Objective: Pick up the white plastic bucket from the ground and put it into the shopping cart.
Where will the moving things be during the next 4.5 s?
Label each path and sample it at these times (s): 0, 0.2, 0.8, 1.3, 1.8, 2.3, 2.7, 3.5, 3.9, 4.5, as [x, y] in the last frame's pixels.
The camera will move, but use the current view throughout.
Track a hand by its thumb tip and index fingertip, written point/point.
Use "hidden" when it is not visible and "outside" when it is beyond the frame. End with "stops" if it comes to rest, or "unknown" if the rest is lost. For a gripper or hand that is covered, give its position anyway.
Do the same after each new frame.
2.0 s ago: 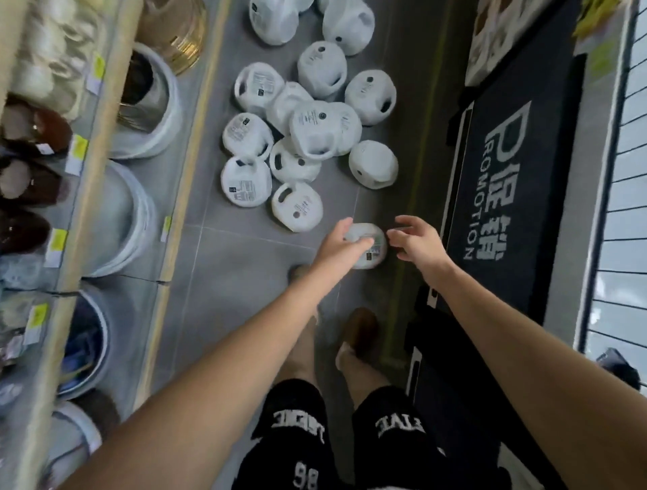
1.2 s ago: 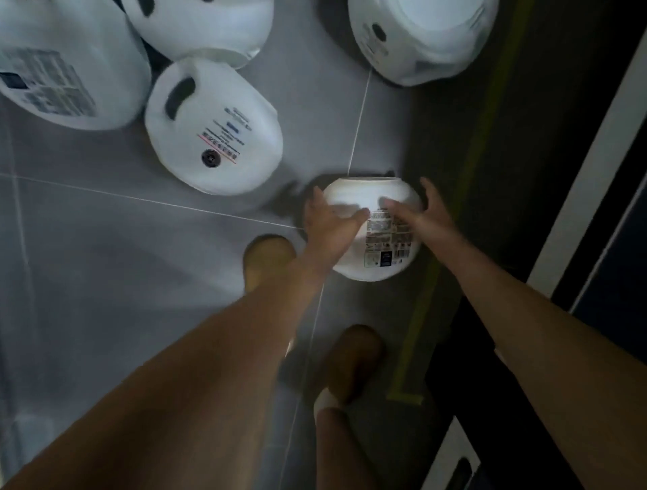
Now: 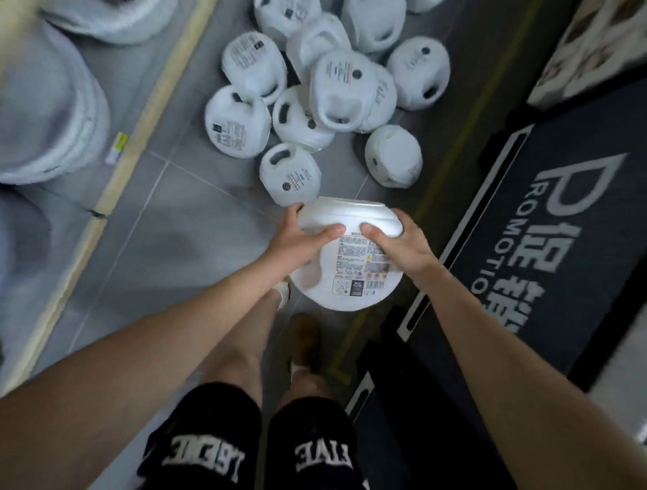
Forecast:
white plastic detergent jug: [346, 254] [304, 293] hidden hidden hidden hidden hidden outside outside outside
left hand: [347, 226]/[311, 206] [291, 247]/[243, 216] unknown
right hand: [360, 226]/[377, 213] [320, 237]/[345, 212] unknown

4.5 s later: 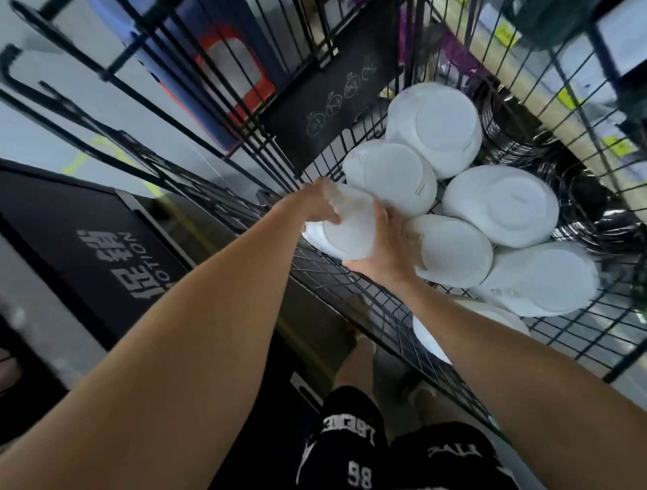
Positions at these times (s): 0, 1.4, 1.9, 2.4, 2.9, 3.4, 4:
white plastic detergent jug: [343, 222] [624, 474] hidden hidden hidden hidden hidden
left hand: [339, 223]/[326, 178] outside outside outside outside outside outside
right hand: [344, 266]/[375, 200] outside outside outside outside outside outside

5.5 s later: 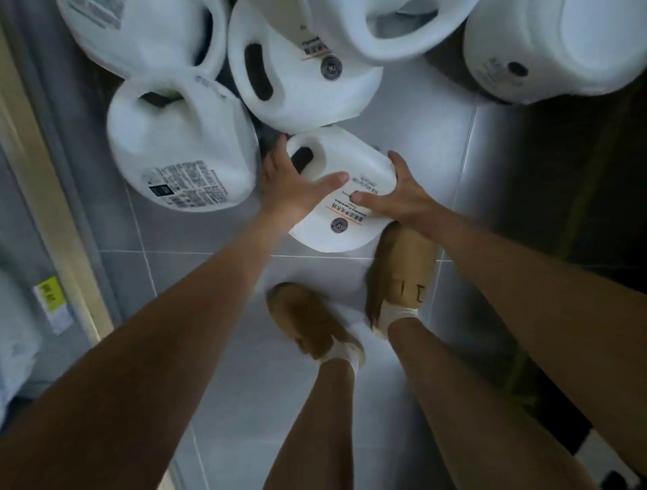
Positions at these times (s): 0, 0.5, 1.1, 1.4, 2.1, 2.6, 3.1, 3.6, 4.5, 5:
white plastic detergent jug: [339, 190] [341, 207] outside hidden hidden hidden outside outside outside outside
left hand: [345, 173]/[282, 133] [340, 187]/[270, 163] unknown

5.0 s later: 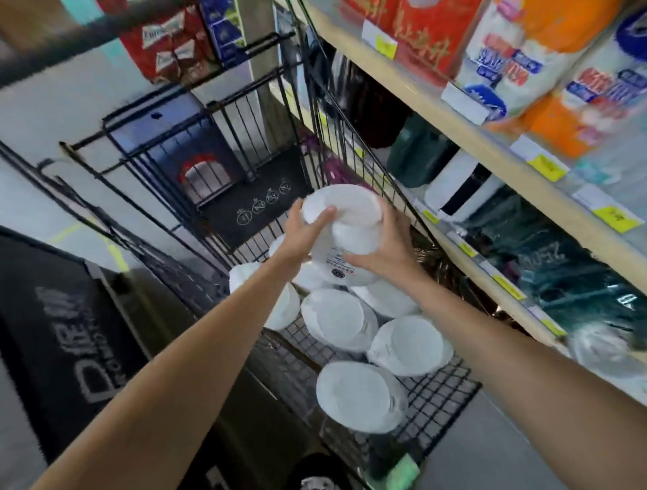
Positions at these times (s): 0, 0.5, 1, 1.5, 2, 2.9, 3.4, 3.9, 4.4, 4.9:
white plastic detergent jug: [344, 232] [331, 191] [335, 197] [342, 209] stops
left hand: [335, 207]/[303, 199] [324, 188]/[305, 169] [335, 204]/[310, 182] [521, 336]/[502, 281] outside unknown
right hand: [341, 257]/[374, 197] [319, 219]/[358, 174] [355, 230]/[386, 190] [546, 361]/[564, 322] outside unknown

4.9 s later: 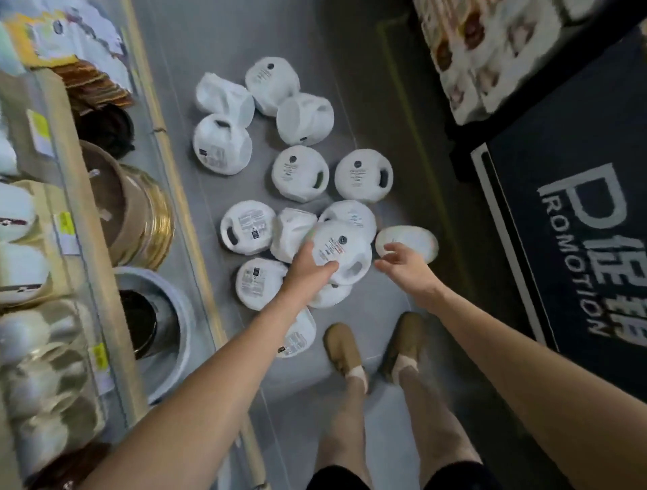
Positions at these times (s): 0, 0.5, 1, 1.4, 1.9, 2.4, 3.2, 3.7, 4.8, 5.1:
white plastic detergent jug: [340, 253] [340, 252] [343, 257] [355, 279] [352, 359] outside hidden hidden hidden hidden
left hand: [335, 262]/[313, 239] [341, 239]/[318, 222] [343, 242]/[324, 229] [344, 267]/[326, 251] [331, 373]/[279, 356] outside unknown
right hand: [373, 262]/[382, 248] [346, 247]/[364, 245] [348, 251]/[365, 243] [362, 274]/[375, 257] [358, 362]/[352, 301] outside unknown

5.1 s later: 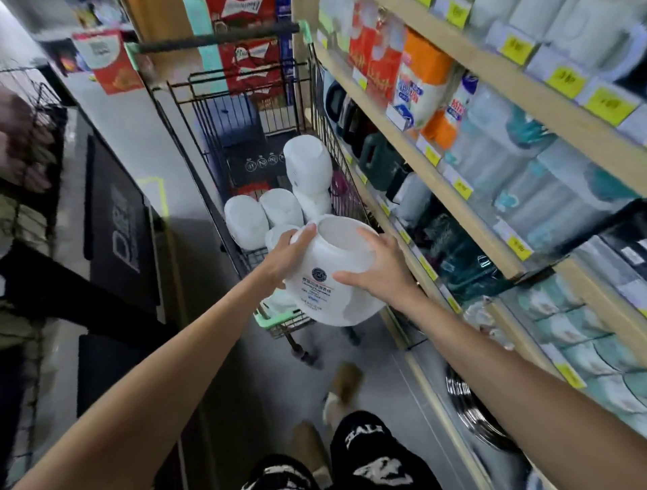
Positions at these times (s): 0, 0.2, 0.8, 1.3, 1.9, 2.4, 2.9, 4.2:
white plastic detergent jug: [336, 271] [330, 242] [323, 201] [318, 194] [320, 193] [323, 194] [323, 194] hidden
left hand: [312, 219]/[304, 231] [316, 199]/[303, 210] [314, 185]/[306, 182] [312, 187]/[307, 179] [315, 179]/[307, 177] [357, 184]/[367, 171] [540, 354]/[567, 329] unknown
right hand: [334, 275]/[358, 227] [327, 247]/[350, 206] [316, 213]/[349, 179] [304, 212]/[342, 187] [315, 210]/[351, 188] [357, 203]/[380, 195] [554, 415]/[591, 410] unknown

